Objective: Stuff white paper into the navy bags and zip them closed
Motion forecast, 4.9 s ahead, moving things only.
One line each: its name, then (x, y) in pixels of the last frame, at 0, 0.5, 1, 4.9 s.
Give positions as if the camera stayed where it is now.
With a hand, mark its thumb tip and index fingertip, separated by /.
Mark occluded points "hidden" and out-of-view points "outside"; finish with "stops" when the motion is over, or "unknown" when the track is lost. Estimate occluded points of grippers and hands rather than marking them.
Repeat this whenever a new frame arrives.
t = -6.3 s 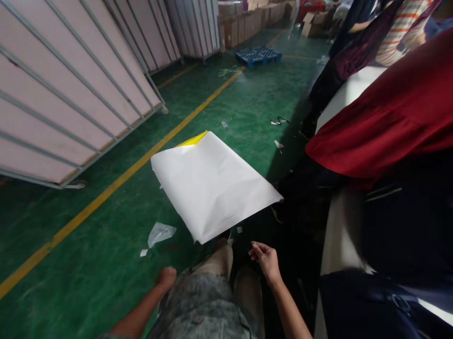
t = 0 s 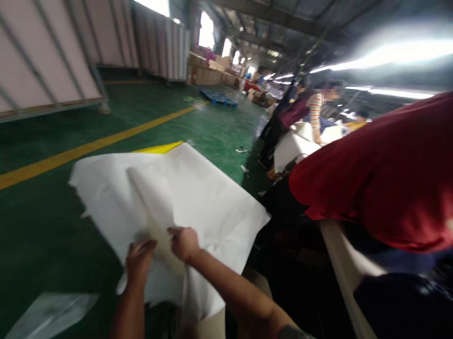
large white paper sheet: (173, 218) (180, 227) (175, 230) (180, 231)
right hand: (173, 242)/(166, 232) (168, 247)/(151, 240) (163, 251)/(150, 243) (163, 239)/(163, 244)

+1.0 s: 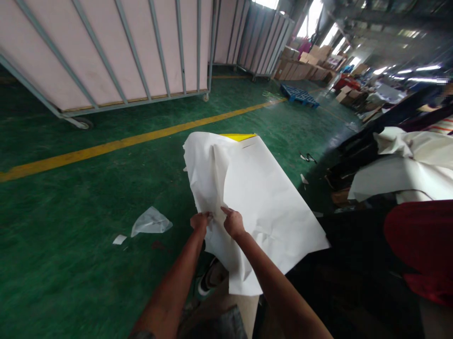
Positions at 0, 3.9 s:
right hand: (229, 218)/(221, 207) (231, 209)/(229, 213)

